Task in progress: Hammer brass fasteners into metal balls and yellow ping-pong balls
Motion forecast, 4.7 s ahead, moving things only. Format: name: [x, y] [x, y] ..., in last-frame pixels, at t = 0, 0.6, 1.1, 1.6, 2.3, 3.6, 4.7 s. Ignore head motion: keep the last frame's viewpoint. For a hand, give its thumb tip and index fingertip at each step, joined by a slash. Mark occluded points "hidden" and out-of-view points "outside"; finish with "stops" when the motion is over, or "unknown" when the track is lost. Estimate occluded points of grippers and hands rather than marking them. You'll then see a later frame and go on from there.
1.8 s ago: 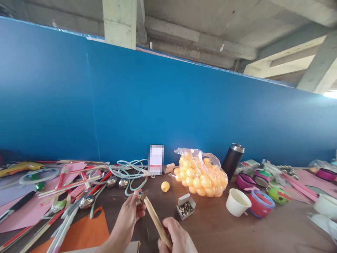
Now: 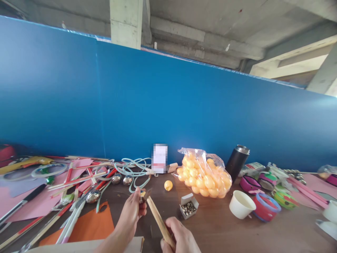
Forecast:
wooden-handled hammer: [158, 219] [158, 219] [161, 220] [158, 229] stops
right hand: [170, 244]/[167, 235] [171, 246]/[167, 235] [173, 244]/[168, 237] [170, 233]/[169, 237] [192, 211]/[188, 214] [176, 211]/[177, 221] [171, 212]/[175, 223]

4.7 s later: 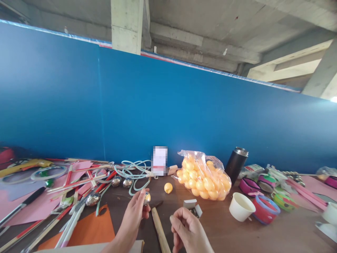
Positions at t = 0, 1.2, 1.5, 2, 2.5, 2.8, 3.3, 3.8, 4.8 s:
tack-studded ping-pong ball: [146, 198] [158, 209] [160, 211] [161, 212] [161, 212] [161, 211] [162, 212] stops
left hand: [145, 190]/[149, 191] [164, 204]/[164, 201] [164, 208]/[165, 204] [166, 210]/[167, 204] [165, 212]/[167, 205] [164, 211]/[167, 205] [165, 212]/[168, 206] [166, 215]/[170, 207] [167, 216]/[170, 208]
right hand: [171, 214]/[175, 226] [167, 222]/[169, 226] [166, 223]/[169, 226] [166, 226]/[169, 228] [166, 228]/[168, 230] [164, 237]/[164, 238] [165, 238]/[161, 238] stops

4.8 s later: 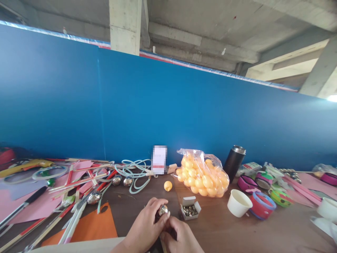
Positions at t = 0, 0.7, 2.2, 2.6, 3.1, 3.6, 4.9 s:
left hand: [166, 212]/[169, 204] [166, 212]/[169, 204] [166, 212]/[169, 204] [166, 212]/[169, 204] [166, 212]/[169, 203] [166, 214]/[169, 205] [165, 204]/[168, 200]
right hand: [166, 234]/[161, 234] [166, 234]/[160, 233] [164, 233]/[161, 235] [164, 234]/[160, 233] [163, 231]/[159, 231] [163, 232]/[160, 232] [169, 212]/[168, 215]

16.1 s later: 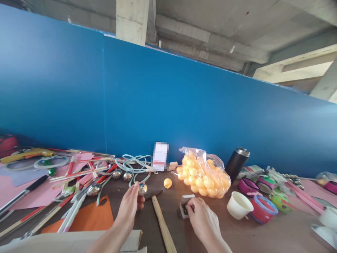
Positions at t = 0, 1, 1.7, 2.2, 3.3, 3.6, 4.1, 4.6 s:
tack-studded ping-pong ball: [142, 189] [143, 189] [145, 190] [160, 199] [166, 208] stops
brass tack: hidden hidden [180, 204] [173, 208] [170, 210] stops
left hand: [140, 182]/[143, 185] [141, 182]/[144, 186] [142, 182]/[146, 183] [157, 190]/[163, 190] [163, 199]/[170, 198] [164, 200]/[171, 199] stops
right hand: [192, 205]/[190, 210] [191, 206]/[190, 211] [183, 201]/[183, 208] [176, 206]/[174, 209] [175, 210]/[173, 214] [174, 210]/[175, 217] stops

